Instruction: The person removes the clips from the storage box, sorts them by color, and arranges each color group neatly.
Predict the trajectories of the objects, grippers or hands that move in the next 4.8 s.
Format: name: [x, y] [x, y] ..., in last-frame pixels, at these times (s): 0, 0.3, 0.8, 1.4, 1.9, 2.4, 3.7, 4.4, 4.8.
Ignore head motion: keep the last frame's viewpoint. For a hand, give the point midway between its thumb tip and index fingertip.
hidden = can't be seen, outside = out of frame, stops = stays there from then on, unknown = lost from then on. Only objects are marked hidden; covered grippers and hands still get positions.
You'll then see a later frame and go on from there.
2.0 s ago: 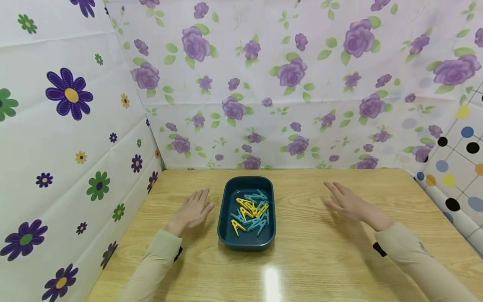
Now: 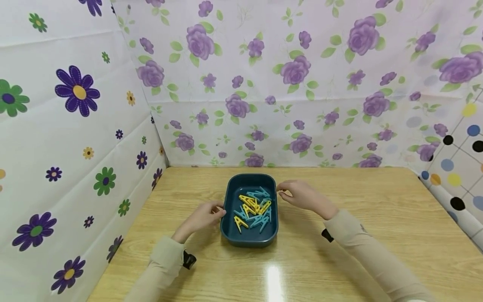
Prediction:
blue clothespin: [266, 200] [266, 200] hidden hidden hidden hidden [275, 188] [291, 189] [295, 191]
right hand: [273, 192] [266, 195] [258, 198] [260, 199] [258, 194] [253, 206] [274, 189] [289, 193] [293, 194]

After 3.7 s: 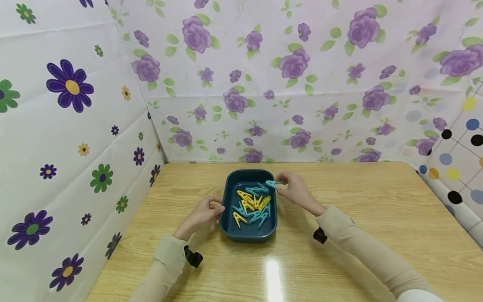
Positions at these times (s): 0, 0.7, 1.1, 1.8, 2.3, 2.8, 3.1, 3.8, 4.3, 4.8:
blue clothespin: [274, 184] [290, 185] [294, 186] [298, 191] [299, 191] stops
right hand: [273, 185] [288, 189] [292, 190] [295, 196] [296, 197] [295, 195] [292, 185] [279, 179] [271, 175] [259, 176]

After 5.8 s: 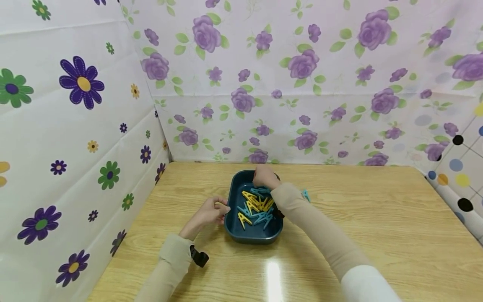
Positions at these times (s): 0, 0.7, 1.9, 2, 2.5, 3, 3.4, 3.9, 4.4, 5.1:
blue clothespin: [257, 191] hidden [261, 179] [263, 177] [276, 169] [292, 171] [305, 180] [314, 189] [316, 194] [317, 196]
right hand: [256, 179] [253, 189] [261, 180] [265, 179] [272, 169] [288, 174] [301, 183] [313, 192] [313, 196] [315, 190]

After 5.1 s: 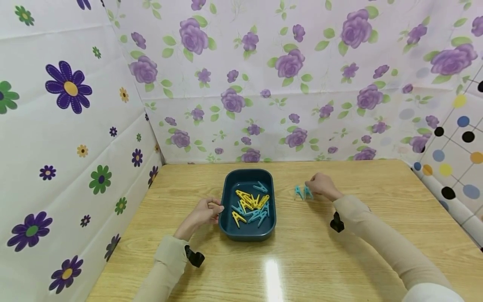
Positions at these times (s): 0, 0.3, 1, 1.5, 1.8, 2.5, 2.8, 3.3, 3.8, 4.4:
blue clothespin: [260, 186] [260, 186] [260, 186] [260, 186] [260, 186] hidden hidden hidden [249, 178] [256, 177]
right hand: [306, 186] [300, 182] [273, 170] [256, 173] [251, 178] [248, 183] [244, 182] [246, 180] [249, 177] [257, 178]

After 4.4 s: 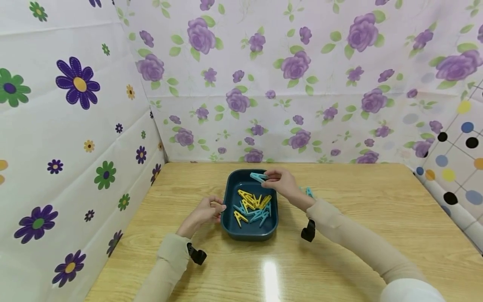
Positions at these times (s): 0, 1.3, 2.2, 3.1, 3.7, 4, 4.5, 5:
blue clothespin: [259, 177] [284, 184] [297, 183] [305, 188] [310, 190] [314, 191] [318, 193] [321, 193]
right hand: [260, 178] [284, 186] [296, 186] [302, 192] [306, 193] [309, 194] [313, 196] [316, 195]

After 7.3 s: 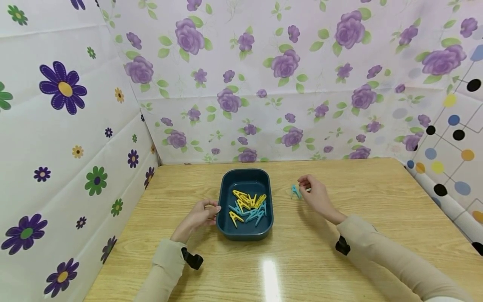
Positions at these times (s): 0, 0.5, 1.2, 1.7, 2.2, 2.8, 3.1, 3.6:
right hand: [295, 183] [280, 185] [264, 184] [253, 179] [238, 175] [224, 186] [224, 200] [225, 207]

